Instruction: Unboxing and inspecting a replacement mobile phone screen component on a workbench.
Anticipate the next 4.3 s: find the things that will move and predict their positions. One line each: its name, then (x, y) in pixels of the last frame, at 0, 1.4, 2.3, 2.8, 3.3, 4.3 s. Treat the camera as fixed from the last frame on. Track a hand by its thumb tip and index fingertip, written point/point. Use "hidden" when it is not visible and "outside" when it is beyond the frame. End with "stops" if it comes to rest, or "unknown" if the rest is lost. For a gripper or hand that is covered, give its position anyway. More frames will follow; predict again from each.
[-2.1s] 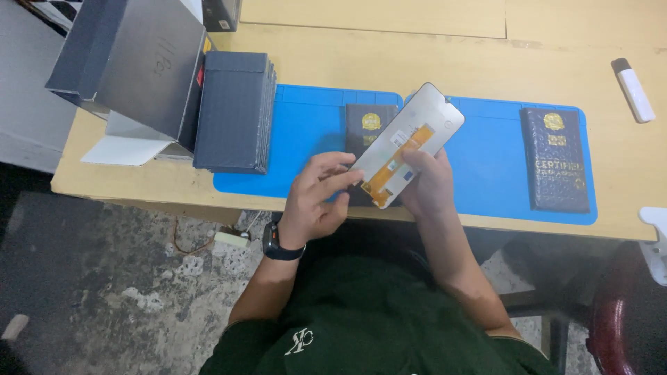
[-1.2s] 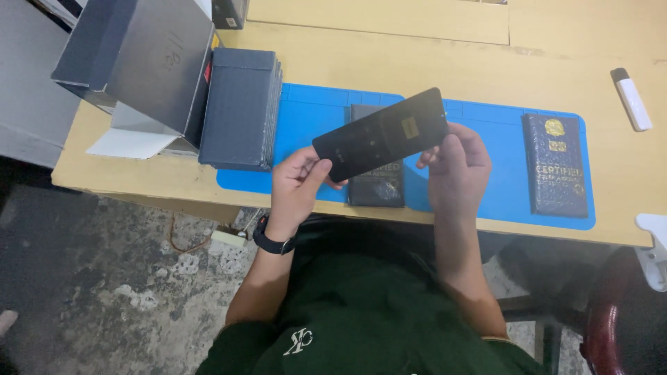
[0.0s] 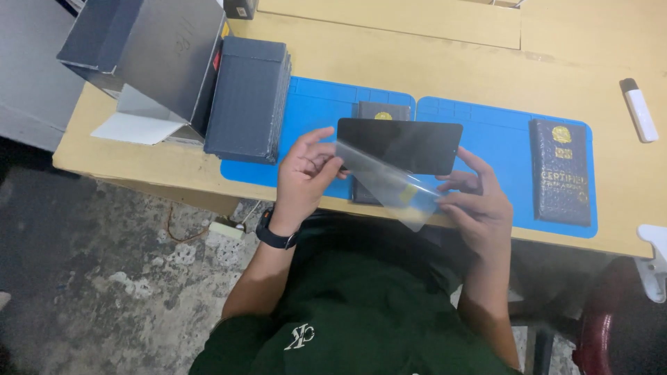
clear protective film with yellow label: (389, 185) (392, 196) (397, 198) (398, 197) (397, 195) (405, 187)
left hand: (338, 161)/(331, 128) (340, 164)/(336, 135) (342, 165)/(339, 137) stops
right hand: (440, 204)/(441, 202) (449, 205)/(449, 204) (454, 205)/(455, 203) (453, 204)/(454, 203) (455, 202)/(455, 201) (458, 198)/(458, 197)

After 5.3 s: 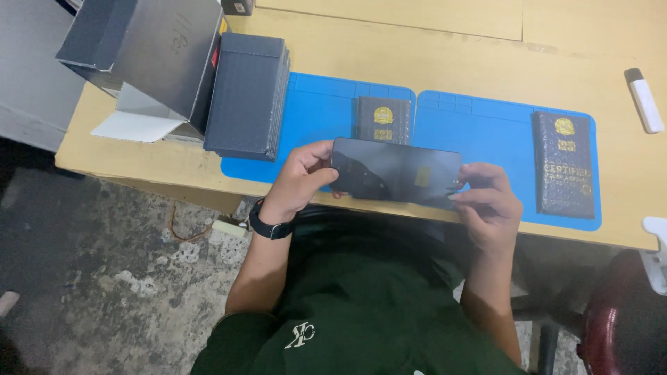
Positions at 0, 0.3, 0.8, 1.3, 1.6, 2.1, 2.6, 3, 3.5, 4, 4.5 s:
black phone screen panel: (396, 172) (399, 174) (402, 180) (404, 179) (403, 177) (404, 177) (402, 177) (402, 175) (403, 175) (403, 174) (404, 184)
clear protective film with yellow label: (399, 173) (401, 175) (404, 177) (405, 170) (405, 170) (405, 171) (404, 171) (404, 169) (404, 168) (405, 171) (411, 180)
left hand: (340, 174)/(356, 148) (341, 164)/(356, 155) (342, 160)/(353, 166) (345, 159)/(356, 164) (345, 159)/(357, 163) (345, 158)/(357, 162) (343, 159)/(356, 162) (342, 156)/(355, 159) (344, 155)/(356, 161) (343, 158)/(355, 161) (353, 162)/(362, 169)
right hand: (454, 202)/(456, 198) (464, 193)/(464, 192) (473, 182)/(469, 186) (475, 179)/(471, 181) (476, 177)/(471, 180) (477, 177)/(471, 179) (476, 177)/(470, 179) (474, 175)/(470, 177) (476, 177)/(470, 178) (478, 176)/(472, 179) (485, 183)/(482, 189)

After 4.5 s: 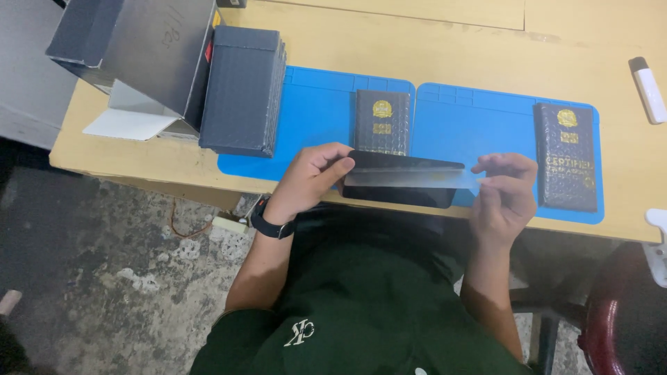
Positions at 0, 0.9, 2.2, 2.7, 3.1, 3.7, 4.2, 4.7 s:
black phone screen panel: (402, 180) (384, 130) (400, 97) (419, 121) (417, 125) (424, 133) (425, 133) (430, 134)
clear protective film with yellow label: (410, 176) (388, 129) (400, 97) (419, 121) (417, 125) (424, 133) (425, 133) (430, 134)
left hand: (350, 158)/(360, 165) (330, 142)/(342, 134) (361, 164)/(353, 148) (385, 181)/(369, 170) (390, 180)/(387, 166) (388, 187)/(388, 175) (385, 166)/(394, 163) (364, 157)/(387, 133)
right hand: (485, 178)/(482, 184) (486, 167)/(484, 172) (426, 184)/(395, 150) (398, 172)/(399, 156) (394, 175)/(394, 169) (415, 167)/(403, 173) (412, 165)/(396, 167) (418, 167)/(401, 166)

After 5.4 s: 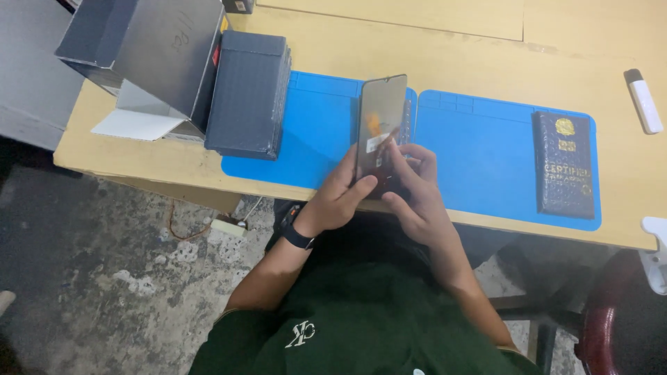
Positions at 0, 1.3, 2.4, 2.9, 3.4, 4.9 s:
black phone screen panel: (380, 135) (388, 136) (520, 162) (520, 164) (522, 164) (499, 156)
clear protective film with yellow label: hidden hidden (522, 161) (522, 163) (524, 163) (501, 155)
dark bubble pouch with gold print: (404, 120) hidden (382, 139) (377, 156) (368, 156) (387, 161)
left hand: (379, 175)/(387, 129) (381, 183)/(383, 127) (385, 184)/(397, 187) (322, 144)/(342, 126) (413, 186)/(403, 179) (401, 193)/(395, 138)
right hand: (383, 193)/(392, 143) (403, 179)/(410, 139) (515, 171)/(527, 137) (511, 174)/(517, 149) (513, 171)/(519, 148) (498, 161)/(486, 153)

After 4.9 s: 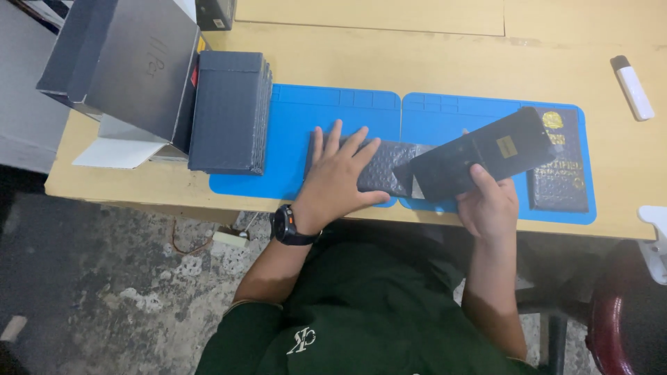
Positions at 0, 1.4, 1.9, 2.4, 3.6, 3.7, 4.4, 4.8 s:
black phone screen panel: (483, 155) (497, 161) (501, 163) (481, 173) hidden hidden hidden hidden
clear protective film with yellow label: (485, 154) (499, 161) (503, 163) (481, 173) hidden hidden hidden hidden
dark bubble pouch with gold print: (373, 167) (374, 170) (397, 171) (394, 174) (385, 173) (388, 174) (401, 176) (393, 184)
left hand: (389, 198)/(379, 143) (382, 198)/(384, 145) (411, 199)/(414, 147) (408, 203)/(409, 148) (393, 200)/(397, 149) (395, 200)/(399, 151) (388, 185)/(394, 145) (383, 184)/(390, 149)
right hand: (483, 160)/(470, 153) (476, 177)/(476, 174) (487, 175)/(486, 167) (462, 182)/(464, 146) (456, 189)/(440, 164) (439, 192)/(430, 169) (448, 172)/(472, 137) (430, 135)/(424, 128)

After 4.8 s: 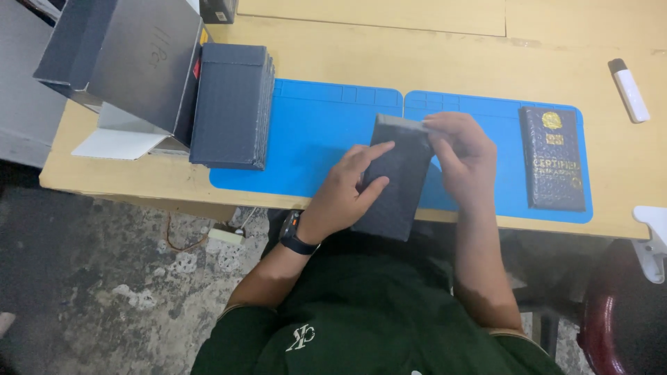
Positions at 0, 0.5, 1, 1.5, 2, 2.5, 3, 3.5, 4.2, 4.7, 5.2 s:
dark bubble pouch with gold print: (395, 179) (390, 187) (395, 189) (398, 192) (390, 174) (381, 152) (491, 138) (568, 145) (564, 145) (562, 145) (549, 143)
left hand: (385, 180)/(393, 144) (387, 191)/(401, 150) (390, 195)/(391, 155) (383, 197)/(372, 171) (373, 172)/(376, 162) (367, 168)/(379, 156) (376, 176)/(381, 173) (386, 178)/(392, 178) (392, 178)/(398, 179) (393, 181)/(396, 182) (385, 191)/(390, 192)
right hand: (432, 131)/(427, 124) (424, 159)/(422, 151) (421, 161)/(436, 121) (430, 185)/(409, 157) (385, 202)/(381, 160) (400, 180)/(428, 129) (507, 179)/(542, 143) (592, 172)/(582, 153) (540, 180)/(572, 150) (541, 178)/(568, 146) (513, 175)/(572, 139)

